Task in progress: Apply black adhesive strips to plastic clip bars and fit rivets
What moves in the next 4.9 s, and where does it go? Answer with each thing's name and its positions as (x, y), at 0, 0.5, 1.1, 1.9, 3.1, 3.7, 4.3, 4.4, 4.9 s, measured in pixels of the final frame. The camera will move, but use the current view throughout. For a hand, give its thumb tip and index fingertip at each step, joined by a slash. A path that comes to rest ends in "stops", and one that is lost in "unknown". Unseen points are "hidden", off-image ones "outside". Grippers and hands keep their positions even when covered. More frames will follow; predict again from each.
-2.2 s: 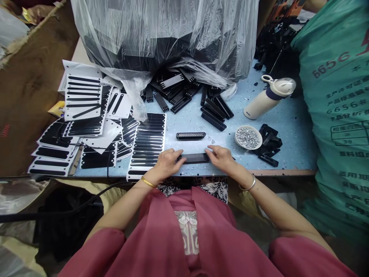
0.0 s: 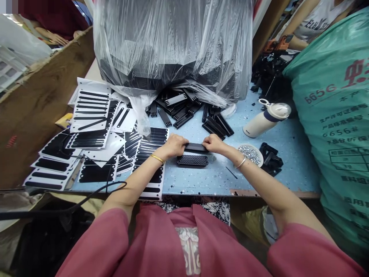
black lattice clip bar: (195, 147) (194, 146) (196, 154) (192, 155) stops
black lattice clip bar: (211, 130) (211, 130) (211, 130) (193, 150) stops
black lattice clip bar: hidden hidden hidden (215, 128) (190, 137) (193, 146) stops
black plastic clip bar: hidden hidden hidden (224, 124) (224, 124) (224, 124) (220, 125) (216, 130) (196, 132)
left hand: (184, 147)/(187, 146) (184, 150)/(186, 150) (188, 149)/(183, 153) (183, 144)/(188, 142) (180, 139)/(182, 133) (178, 142)/(184, 142) (178, 139)/(180, 138) unknown
right hand: (203, 145)/(203, 148) (202, 142)/(204, 148) (213, 139)/(216, 136) (201, 144)/(199, 143) (198, 142)/(200, 138) (205, 140)/(205, 143) (224, 132)/(223, 129) (220, 134)/(219, 130) (203, 137)/(202, 127)

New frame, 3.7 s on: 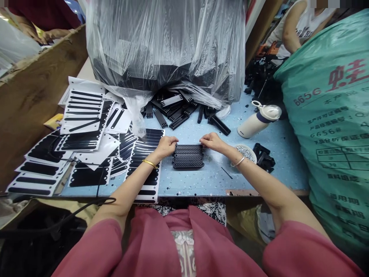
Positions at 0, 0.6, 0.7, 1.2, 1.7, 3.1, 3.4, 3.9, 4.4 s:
black lattice clip bar: (188, 165) (188, 165) (188, 165) (188, 165) (188, 165) (187, 176) stops
black lattice clip bar: (188, 161) (188, 161) (188, 161) (188, 161) (188, 161) (188, 171) stops
black lattice clip bar: (188, 156) (188, 156) (188, 156) (188, 156) (188, 156) (188, 166) stops
black lattice clip bar: (188, 152) (188, 152) (188, 152) (188, 152) (188, 152) (187, 161) stops
black lattice clip bar: (189, 147) (187, 147) (187, 147) (187, 147) (187, 147) (187, 157) stops
black plastic clip bar: (220, 125) (215, 127) (211, 131) (191, 133) (196, 126) (200, 124) stops
right hand: (201, 141)/(201, 144) (219, 133)/(218, 130) (215, 135)/(215, 131) (199, 138)/(198, 128) (198, 131)/(204, 132) (212, 147)/(202, 149) (209, 146)/(199, 149) (216, 182)/(221, 193) (220, 182)/(222, 192)

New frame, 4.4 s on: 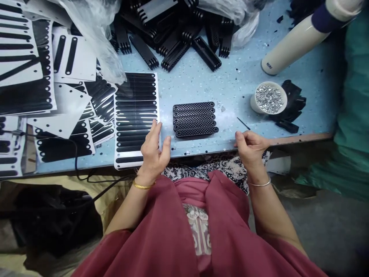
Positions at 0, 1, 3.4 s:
left hand: (168, 139)/(164, 123) (176, 137)/(167, 125) unknown
right hand: (236, 133)/(237, 145) (229, 137)/(236, 145) unknown

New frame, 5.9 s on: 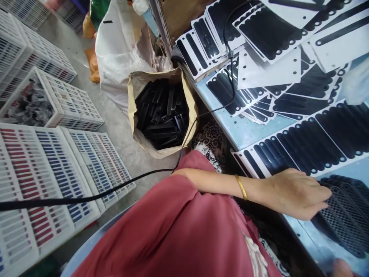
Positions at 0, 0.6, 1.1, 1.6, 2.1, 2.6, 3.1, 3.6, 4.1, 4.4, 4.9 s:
black lattice clip bar: (339, 235) (339, 235) (339, 235) (339, 235) (339, 235) (339, 235) (339, 235) (339, 235) (339, 235) (347, 230) (347, 223)
black lattice clip bar: (344, 222) (344, 222) (344, 222) (344, 222) (344, 222) (344, 222) (344, 222) (344, 222) (344, 222) (353, 221) (354, 216)
black lattice clip bar: (349, 209) (349, 209) (349, 209) (349, 209) (349, 209) (349, 209) (349, 209) (349, 209) (349, 209) (357, 212) (363, 209)
black lattice clip bar: (352, 198) (352, 198) (352, 198) (352, 198) (352, 198) (352, 198) (352, 198) (352, 198) (352, 198) (366, 204) outside
black lattice clip bar: (355, 186) (355, 186) (355, 186) (355, 186) (355, 186) (355, 186) (355, 186) (355, 186) (355, 186) outside outside
left hand: (326, 202)/(310, 206) (325, 192)/(338, 190) (359, 181)/(367, 171) outside outside outside outside outside outside outside outside

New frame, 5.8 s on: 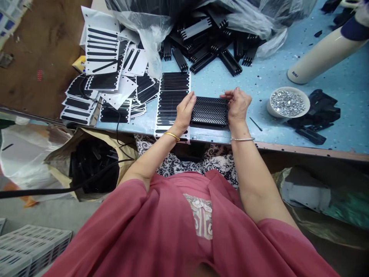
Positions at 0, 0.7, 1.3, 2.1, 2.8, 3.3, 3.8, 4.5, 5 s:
sheet of black adhesive strips: (173, 105) (166, 112) (163, 105) (160, 100) stops
pinch of silver rivets: hidden hidden hidden hidden (296, 94) (215, 102) (208, 103) stops
left hand: (196, 96)/(198, 90) (172, 99)/(176, 89) (177, 102)/(179, 97) (195, 110)/(199, 101) (189, 112)/(190, 105) (193, 107)/(197, 99) (192, 107)/(202, 103) (197, 104)/(202, 105) (201, 103)/(203, 107)
right hand: (240, 84)/(227, 94) (242, 87)/(228, 94) (256, 84)/(243, 91) (291, 106)/(298, 100) (300, 96)/(294, 99) (215, 104)/(214, 105) (210, 106)/(207, 106) (218, 100)/(212, 101) (210, 105)/(208, 108)

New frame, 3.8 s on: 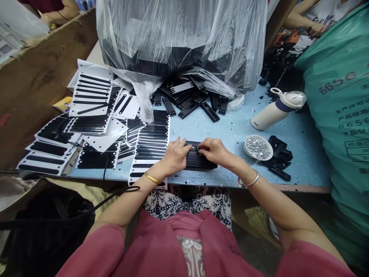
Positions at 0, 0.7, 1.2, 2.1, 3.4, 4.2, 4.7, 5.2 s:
left hand: (184, 153)/(192, 148) (188, 149)/(192, 149) (191, 148)/(193, 150) (182, 148)/(191, 144) (176, 149)/(186, 143) (178, 152)/(187, 143) (178, 150)/(186, 145) (186, 152)/(195, 147)
right hand: (200, 150)/(196, 149) (205, 145)/(201, 145) (199, 148)/(197, 151) (214, 150)/(205, 143) (220, 153)/(212, 145) (220, 155)/(211, 146) (219, 153)/(211, 145) (214, 156)/(204, 148)

